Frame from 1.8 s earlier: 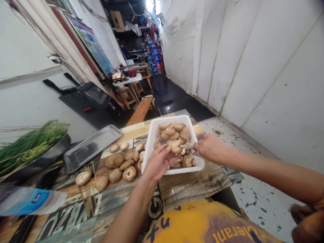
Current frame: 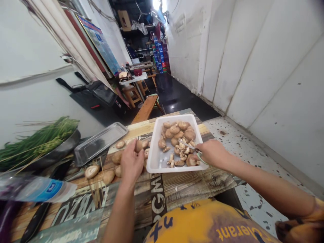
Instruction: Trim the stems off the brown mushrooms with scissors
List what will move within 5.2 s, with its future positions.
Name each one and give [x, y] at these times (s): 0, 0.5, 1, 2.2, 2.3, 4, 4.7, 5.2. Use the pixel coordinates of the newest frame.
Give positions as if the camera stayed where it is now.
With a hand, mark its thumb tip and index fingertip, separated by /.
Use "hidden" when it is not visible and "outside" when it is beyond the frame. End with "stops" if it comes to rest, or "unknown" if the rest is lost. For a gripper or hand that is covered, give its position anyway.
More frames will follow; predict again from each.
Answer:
scissors with pale green handles: [195, 150] [200, 152] [198, 152] [194, 145] [195, 146] [187, 149] [195, 148] [201, 150]
brown mushroom: hidden hidden [165, 139] [177, 141] [177, 142] [162, 152] [123, 155] [126, 158]
left hand: [146, 150]/[140, 138] [161, 141]/[164, 139] [169, 142]/[172, 138] [176, 139]/[176, 136] [177, 140]/[177, 137] [165, 145]/[170, 147] [125, 149]/[126, 151] [180, 151]/[177, 152]
right hand: [194, 155]/[200, 152] [198, 158]/[204, 156] [196, 158]/[202, 156] [194, 147]/[201, 146] [194, 150]/[201, 145] [187, 148]/[191, 162] [191, 142]/[189, 158] [201, 140]/[195, 155]

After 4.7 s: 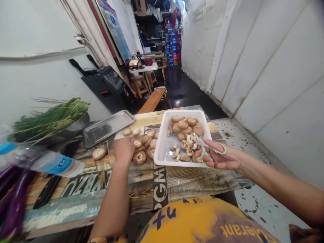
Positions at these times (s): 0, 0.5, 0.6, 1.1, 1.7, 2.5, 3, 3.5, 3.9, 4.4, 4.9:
scissors with pale green handles: [205, 145] [211, 148] [212, 148] [230, 182] [208, 158] [204, 151] [203, 150] [197, 149] [196, 151] [210, 151] [216, 155]
brown mushroom: hidden hidden hidden [175, 130] [186, 136] [189, 145] [185, 144] [182, 138] [182, 138] [145, 137] hidden
left hand: [133, 138]/[133, 139] [186, 146]/[183, 147] [188, 148]/[185, 146] [173, 136]/[179, 127] [190, 142]/[189, 129] [188, 151]/[194, 139] [184, 150]/[186, 139] [191, 146]/[180, 128] [188, 145]/[176, 126] [148, 143]/[144, 128] [177, 128]/[177, 120]
right hand: [201, 139]/[198, 154] [211, 138]/[204, 152] [213, 140]/[205, 154] [228, 171]/[218, 190] [205, 167]/[209, 161] [204, 161]/[211, 153] [205, 159]/[212, 154] [198, 159]/[205, 153] [193, 160]/[202, 155] [203, 157]/[210, 154] [207, 158]/[214, 159]

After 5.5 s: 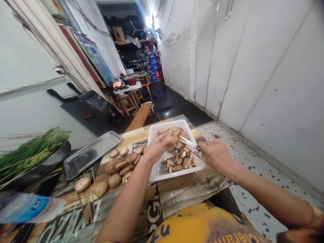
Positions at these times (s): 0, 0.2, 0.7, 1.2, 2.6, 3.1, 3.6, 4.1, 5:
scissors with pale green handles: [194, 146] [191, 147] [189, 149] hidden [194, 153] [190, 158] [182, 153] [183, 148] [199, 153]
brown mushroom: [172, 138] [172, 145] [174, 150] [174, 153] [174, 155] [170, 157] [169, 151] [147, 150] [138, 132]
left hand: [173, 138]/[173, 134] [172, 144]/[172, 136] [173, 145]/[174, 143] [173, 150]/[173, 148] [180, 163]/[175, 145] [175, 164]/[172, 149] [175, 159]/[170, 145] [150, 156]/[143, 146] [175, 142]/[178, 138]

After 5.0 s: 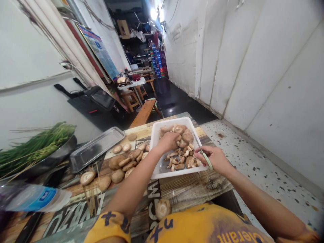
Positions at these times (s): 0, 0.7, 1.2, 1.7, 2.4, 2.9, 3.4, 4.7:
scissors with pale green handles: [203, 154] [196, 150] [193, 151] [191, 152] [188, 154] [193, 149] [190, 151] [199, 159]
brown mushroom: [177, 138] [175, 140] [177, 148] [178, 151] [172, 152] [172, 147] [176, 150] [104, 175]
left hand: [178, 142]/[182, 137] [173, 141]/[173, 134] [177, 149]/[177, 139] [175, 151]/[176, 144] [165, 145]/[172, 140] [169, 148]/[170, 140] [172, 151]/[174, 143] [99, 171]/[100, 170]
right hand: [194, 155]/[195, 155] [197, 153]/[199, 150] [195, 153]/[199, 151] unknown

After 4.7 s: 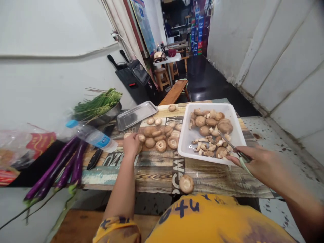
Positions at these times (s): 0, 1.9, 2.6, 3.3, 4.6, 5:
scissors with pale green handles: [239, 153] [250, 148] [243, 138] [237, 146] [235, 148] [228, 145]
brown mushroom: hidden [224, 124] [219, 134] [222, 143] [211, 133] [212, 132]
left hand: [136, 134]/[137, 134] [217, 119]/[218, 117] [215, 124]/[218, 127] [219, 129]/[221, 135] [217, 145]/[206, 122] [219, 143]/[205, 120]
right hand: [229, 155]/[233, 151] [248, 152]/[253, 153] [262, 134]/[256, 136] [246, 141]/[256, 151] [240, 151]/[247, 153] [230, 147]/[239, 149]

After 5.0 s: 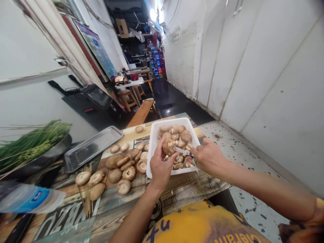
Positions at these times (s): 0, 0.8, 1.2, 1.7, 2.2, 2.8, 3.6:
scissors with pale green handles: [187, 153] [201, 149] [207, 154] [209, 157] [194, 149] [186, 151] [189, 147]
brown mushroom: [169, 146] [123, 166] [127, 173] stops
brown mushroom: hidden hidden hidden [184, 135] [174, 140] [172, 140] [167, 144]
left hand: [179, 154]/[164, 137] [133, 155]/[122, 150] [174, 140]/[179, 132] [183, 137]/[186, 133] [173, 144]/[174, 133] [175, 146]/[170, 133] [163, 143]/[167, 143]
right hand: [188, 155]/[195, 154] [197, 154]/[201, 152] [199, 154]/[204, 156] [202, 157]/[207, 160] [196, 155]/[200, 153] [185, 157]/[194, 154] [192, 150]/[198, 150]

